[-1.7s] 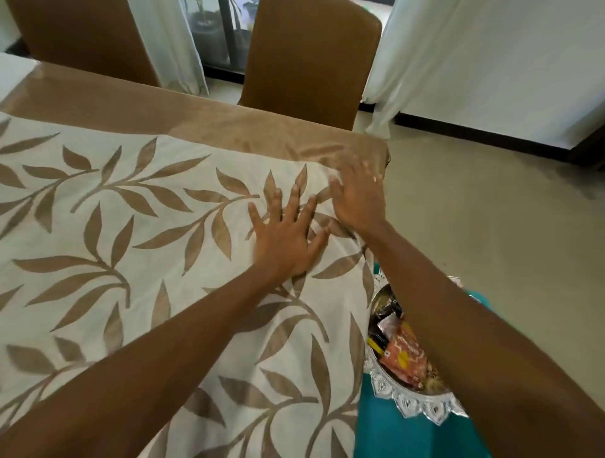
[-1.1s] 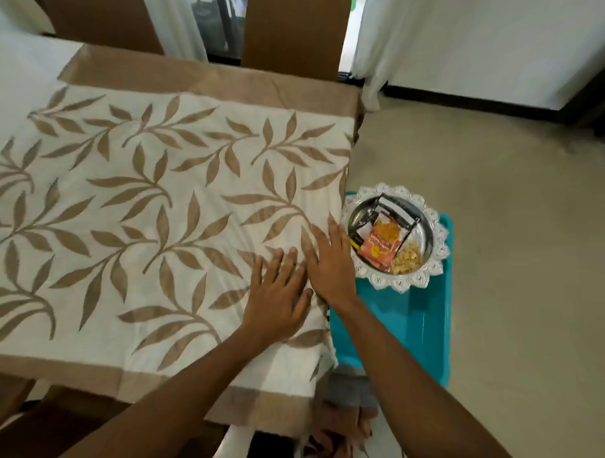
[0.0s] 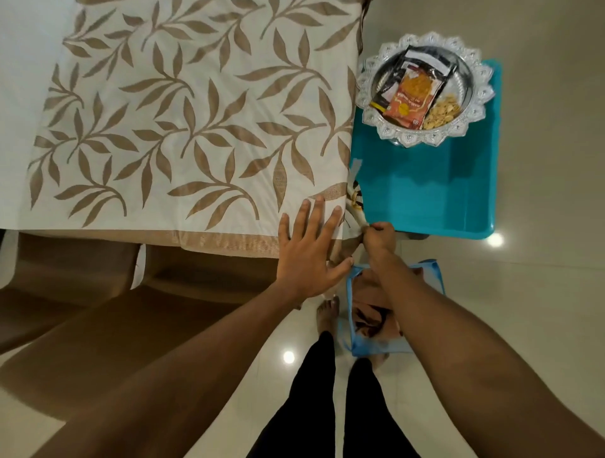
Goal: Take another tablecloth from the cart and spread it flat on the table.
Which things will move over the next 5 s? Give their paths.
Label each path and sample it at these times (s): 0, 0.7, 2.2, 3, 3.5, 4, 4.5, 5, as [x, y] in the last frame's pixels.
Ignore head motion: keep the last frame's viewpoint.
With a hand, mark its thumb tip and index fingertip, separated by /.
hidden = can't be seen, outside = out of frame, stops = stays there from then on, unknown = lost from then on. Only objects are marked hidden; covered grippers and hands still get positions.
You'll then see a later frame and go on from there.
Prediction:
leaf-patterned tablecloth with brown border: [194, 123] [190, 111] [207, 100] [232, 69] [208, 66] [178, 87] [161, 107] [151, 103]
left hand: [351, 256]/[336, 209] [356, 171]/[362, 200] [354, 202]/[349, 203] [374, 33]/[364, 62] [294, 50]/[291, 60] [299, 177]/[293, 185] [193, 172]/[196, 171] [276, 203]/[252, 183]
right hand: [364, 231]/[368, 227] [351, 188]/[339, 189] [352, 139]/[342, 142] [357, 73]/[348, 58] [330, 157]/[341, 168] [255, 213]/[257, 204] [292, 197]/[292, 176] [273, 222]/[288, 180]

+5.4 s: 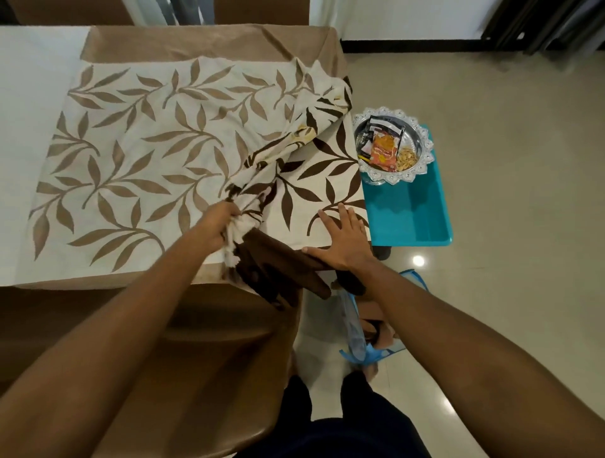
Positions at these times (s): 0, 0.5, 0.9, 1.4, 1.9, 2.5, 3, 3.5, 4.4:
leaf-patterned tablecloth with brown border: [203, 156] [207, 160] [204, 156] [227, 139] [237, 164] [227, 124] [243, 135] [230, 142] [214, 162]
left hand: [240, 217]/[244, 213] [27, 211]/[14, 206] [213, 174]/[212, 164] [288, 105]/[281, 97] [125, 30]/[117, 33] [265, 79]/[258, 66] [228, 59]/[208, 45] [250, 108]/[241, 99] [308, 204]/[298, 179]
right hand: [306, 245]/[322, 209] [309, 236]/[324, 213] [308, 174]/[316, 165] [310, 111]/[304, 101] [280, 94]/[281, 84] [286, 70]/[289, 61] [296, 60]/[303, 49] [308, 69]/[313, 58] [307, 179]/[312, 164]

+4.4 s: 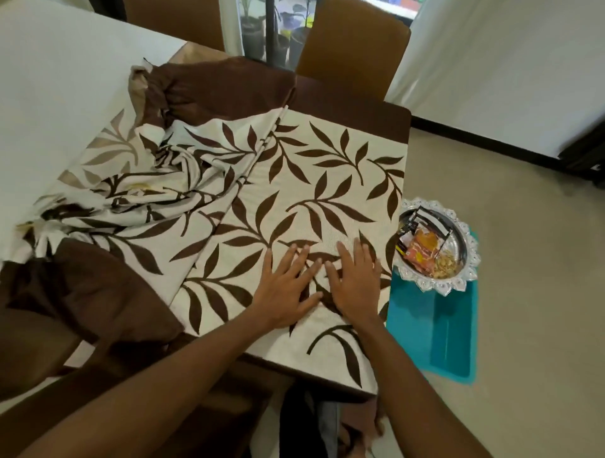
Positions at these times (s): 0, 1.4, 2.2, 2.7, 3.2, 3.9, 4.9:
leaf-patterned tablecloth with brown border: [236, 212] [231, 208] [206, 196] [172, 192] [54, 164] [131, 187] [50, 174]
left hand: [321, 293]/[319, 259] [64, 239]/[76, 221] outside outside outside outside outside
right hand: [330, 262]/[340, 245] [134, 262]/[155, 245] [117, 261]/[149, 237] [44, 239]/[78, 218] [51, 233]/[82, 219] outside outside

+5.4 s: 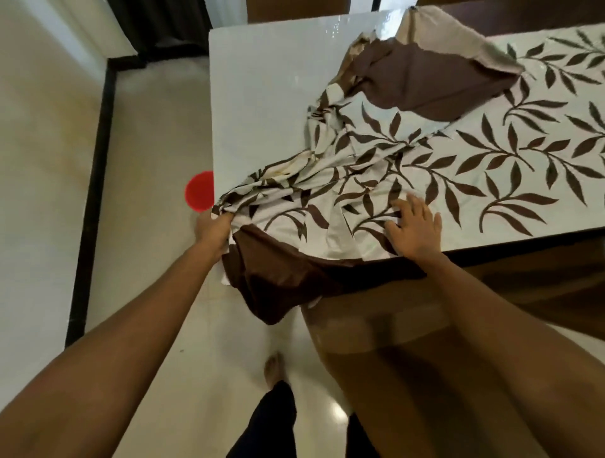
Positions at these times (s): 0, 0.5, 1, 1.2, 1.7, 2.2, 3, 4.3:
leaf-patterned tablecloth with brown border: [416, 151] [382, 150] [390, 163] [375, 166] [355, 174] [353, 150] [365, 144] [390, 148]
left hand: [234, 210]/[233, 210] [211, 214]/[204, 194] [288, 136]/[288, 121] [254, 116]/[248, 102] [240, 80]/[243, 78] [215, 51]/[210, 52] [216, 48]/[218, 29] [234, 78]/[240, 64]
right hand: [388, 223]/[395, 206] [328, 189]/[332, 178] [315, 117]/[326, 114] [306, 100]/[319, 100] [263, 77]/[276, 82] [260, 57]/[272, 61] [234, 61]/[253, 57] [207, 125]/[218, 115]

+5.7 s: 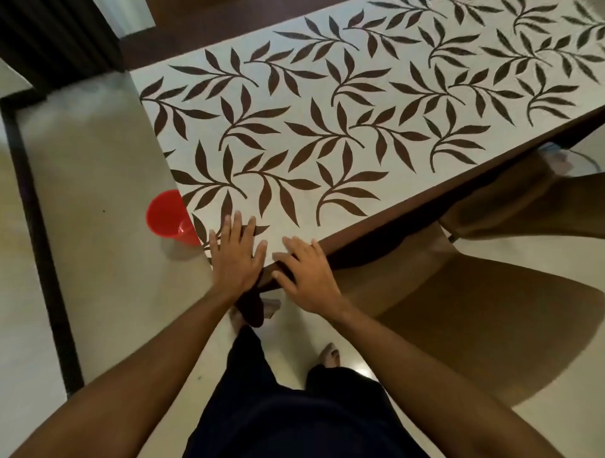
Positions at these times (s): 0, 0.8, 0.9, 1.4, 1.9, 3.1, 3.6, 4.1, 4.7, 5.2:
left hand: [261, 240]/[250, 217] [361, 212]/[350, 193] [369, 211]/[356, 192] [460, 204]/[440, 184] [509, 148]/[488, 131] [588, 68]/[563, 62] [575, 36]/[552, 29] outside outside outside
right hand: [275, 271]/[276, 255] [376, 206]/[380, 189] [391, 192]/[396, 176] [520, 191]/[515, 177] [537, 143]/[521, 131] outside [590, 27]/[571, 21] outside outside outside

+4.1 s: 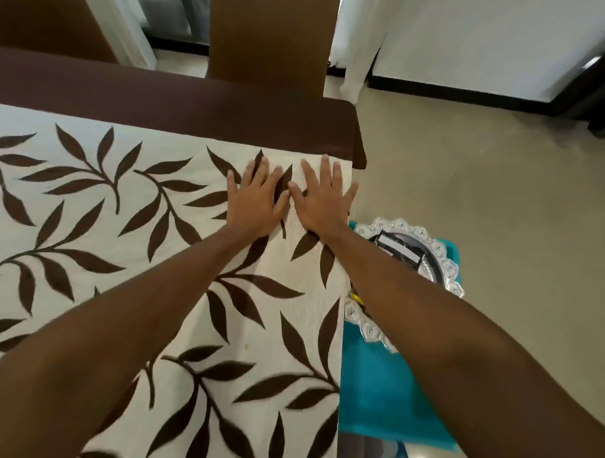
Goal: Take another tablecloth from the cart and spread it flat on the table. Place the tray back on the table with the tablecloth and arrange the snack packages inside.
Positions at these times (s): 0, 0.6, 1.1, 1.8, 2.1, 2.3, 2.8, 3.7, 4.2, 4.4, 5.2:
ornate silver tray of snack packages: [406, 264] [406, 264] [406, 264] [406, 264] [400, 286] [397, 284] [446, 292] outside outside outside outside
left hand: [286, 191]/[276, 169] [306, 117]/[301, 97] [318, 134]/[309, 112] [395, 284]/[398, 260] [372, 256]/[363, 225] [365, 261]/[357, 226] [405, 260]/[394, 225] outside outside outside outside
right hand: [295, 184]/[307, 162] [312, 113]/[328, 98] [318, 113]/[331, 95] [437, 291]/[442, 280] [434, 303]/[461, 291] [433, 305]/[465, 292] [501, 312]/[533, 292] outside outside outside outside

